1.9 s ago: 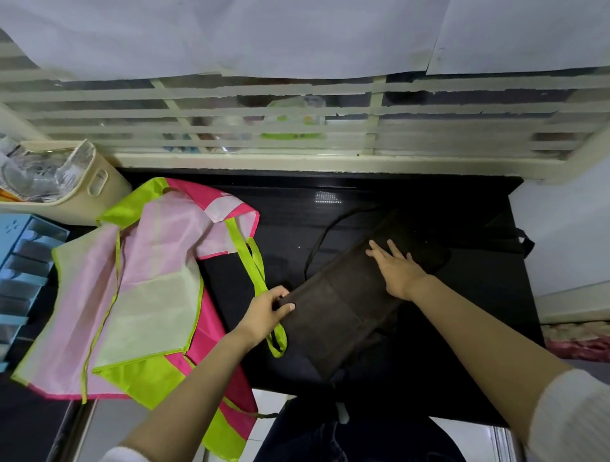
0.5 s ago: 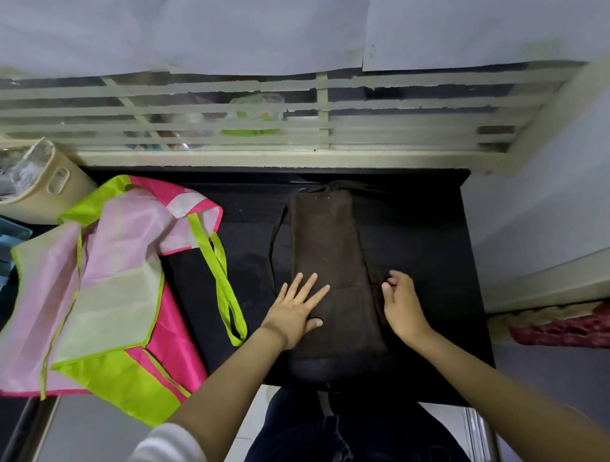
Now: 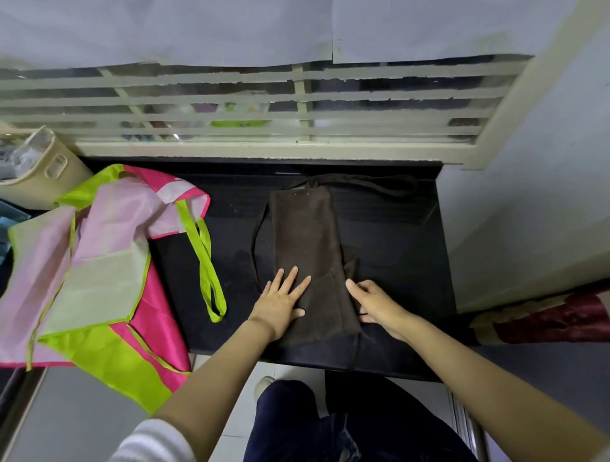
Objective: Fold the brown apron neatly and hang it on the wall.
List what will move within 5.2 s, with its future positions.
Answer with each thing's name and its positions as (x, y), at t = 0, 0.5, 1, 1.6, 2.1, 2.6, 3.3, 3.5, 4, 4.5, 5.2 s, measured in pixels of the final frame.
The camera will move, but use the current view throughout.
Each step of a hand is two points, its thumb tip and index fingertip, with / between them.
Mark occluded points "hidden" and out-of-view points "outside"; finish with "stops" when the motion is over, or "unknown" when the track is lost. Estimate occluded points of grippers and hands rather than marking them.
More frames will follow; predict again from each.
brown apron: (311, 265) (313, 278) (312, 279) (308, 278) (313, 278) (323, 283) (327, 284) (323, 281) (328, 278) (333, 272) (325, 271)
left hand: (303, 306)/(307, 271) (306, 318)/(308, 281) (311, 320)/(311, 282) (314, 320)/(313, 287) (245, 329)/(249, 292) (302, 352)/(319, 314) (298, 292)/(305, 313) (313, 309)/(311, 300) (297, 285)/(290, 301) (299, 277)/(295, 286) (292, 284)/(291, 292)
right hand: (344, 280)/(345, 287) (358, 339)/(361, 314) (399, 281)/(401, 292) (337, 319)/(318, 293) (339, 321)/(319, 291) (342, 340)/(331, 304) (370, 321)/(359, 301) (361, 303)/(353, 287) (352, 270)/(353, 265) (358, 259)/(367, 259) (352, 250)/(353, 247)

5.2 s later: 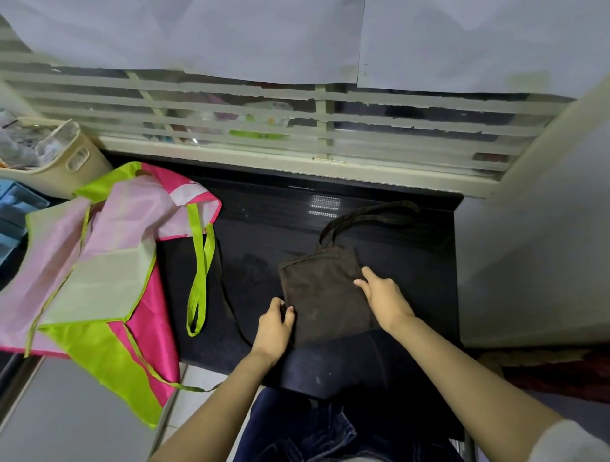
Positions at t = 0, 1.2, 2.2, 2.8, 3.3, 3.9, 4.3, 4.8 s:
brown apron: (327, 296) (330, 318) (336, 329) (339, 328) (336, 318) (338, 320) (334, 322) (332, 319)
left hand: (291, 305)/(289, 314) (334, 317)/(329, 283) (329, 383)/(329, 333) (311, 353)/(313, 350) (300, 309)/(296, 305) (330, 334)/(327, 314) (337, 339)/(333, 301) (315, 330)/(323, 297)
right hand: (357, 278)/(358, 274) (343, 327)/(335, 290) (360, 365)/(342, 322) (370, 360)/(357, 334) (368, 309)/(370, 307) (362, 308)/(374, 315) (343, 356)/(338, 314) (340, 342)/(342, 293)

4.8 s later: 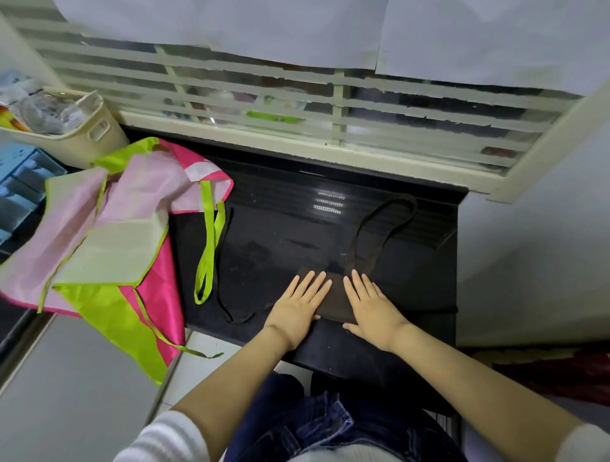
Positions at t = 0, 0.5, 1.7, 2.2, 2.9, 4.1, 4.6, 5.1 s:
brown apron: (335, 296) (320, 299) (306, 338) (304, 318) (306, 314) (321, 303) (313, 278) (310, 254)
left hand: (317, 306)/(327, 274) (321, 331)/(327, 295) (299, 340)/(298, 335) (291, 309)/(282, 314) (293, 307)/(280, 312) (311, 296)/(295, 278) (301, 277)/(280, 268) (297, 252)/(284, 248)
right hand: (340, 319)/(345, 273) (319, 330)/(334, 294) (306, 349)/(315, 338) (305, 315)/(324, 326) (305, 324)/(329, 300) (335, 294)/(338, 279) (346, 264)/(348, 277) (335, 306)/(332, 324)

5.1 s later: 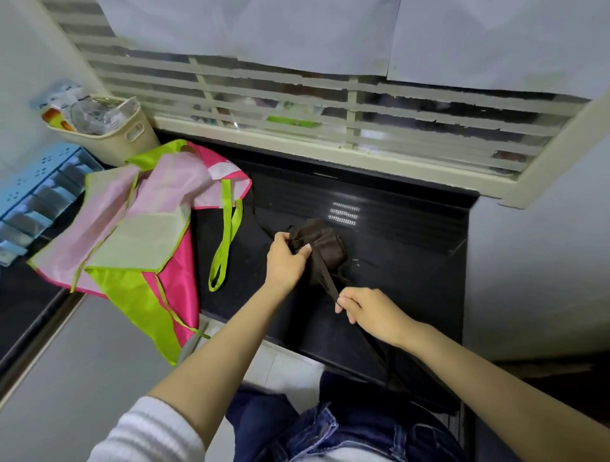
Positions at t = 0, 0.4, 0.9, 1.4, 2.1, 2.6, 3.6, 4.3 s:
brown apron: (319, 247) (344, 230) (359, 230) (395, 265) (387, 348) (372, 381) (348, 312) (347, 262)
left hand: (307, 245)/(295, 240) (335, 227)/(327, 214) (346, 221)/(343, 208) (388, 272)/(384, 258) (355, 350)/(348, 331) (306, 413)/(306, 444) (269, 320)/(274, 329) (309, 295)/(327, 292)
right hand: (341, 296)/(337, 313) (345, 265)/(359, 257) (342, 268)/(375, 225) (380, 276)/(385, 261) (382, 341)/(395, 324) (377, 357)/(382, 348) (342, 304)/(354, 284) (348, 249)/(348, 240)

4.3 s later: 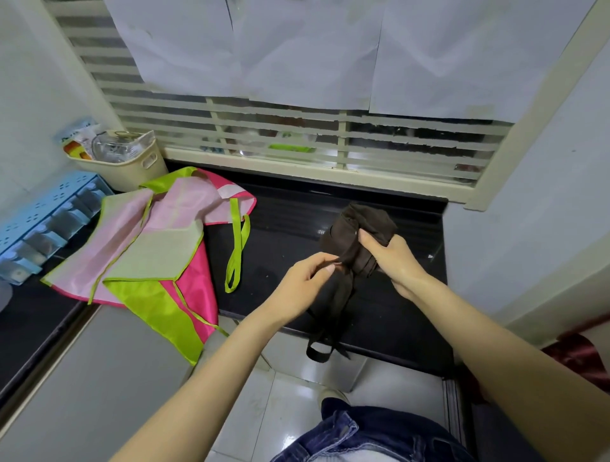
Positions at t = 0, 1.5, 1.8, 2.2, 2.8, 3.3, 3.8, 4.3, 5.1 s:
brown apron: (356, 240) (326, 274) (320, 293) (322, 291) (325, 274) (321, 251) (321, 257) (325, 253) (314, 243)
left hand: (330, 265)/(343, 264) (299, 263)/(298, 268) (308, 256)/(312, 273) (295, 236)/(302, 247) (309, 233)/(320, 242) (297, 263)/(306, 265) (299, 281)/(305, 280) (271, 247)/(281, 251) (302, 278)/(310, 289)
right hand: (356, 230)/(354, 227) (325, 268)/(314, 266) (319, 294)/(309, 283) (318, 291)/(309, 275) (314, 270)/(311, 260) (321, 245)/(320, 236) (322, 263)/(319, 243) (322, 256)/(321, 240) (317, 246)/(318, 225)

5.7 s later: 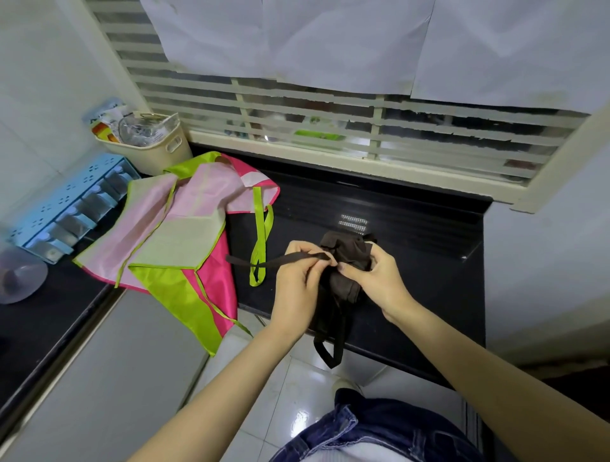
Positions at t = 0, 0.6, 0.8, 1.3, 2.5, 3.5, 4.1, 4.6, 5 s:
brown apron: (346, 262) (358, 288) (360, 289) (357, 294) (361, 314) (368, 309) (376, 317) (387, 323) (385, 319)
left hand: (320, 258)/(333, 264) (341, 261)/(346, 274) (341, 253)/(348, 269) (342, 248)/(346, 273) (353, 281)/(359, 294) (359, 268)/(364, 279) (357, 276)/(362, 278) (382, 313)/(381, 319) (357, 320)/(353, 325)
right hand: (338, 265)/(345, 248) (348, 294)/(350, 272) (347, 295)/(350, 263) (341, 301)/(346, 272) (370, 263)/(358, 272) (368, 271)/(361, 265) (386, 280)/(379, 279) (401, 289)/(394, 288) (410, 282)/(404, 281)

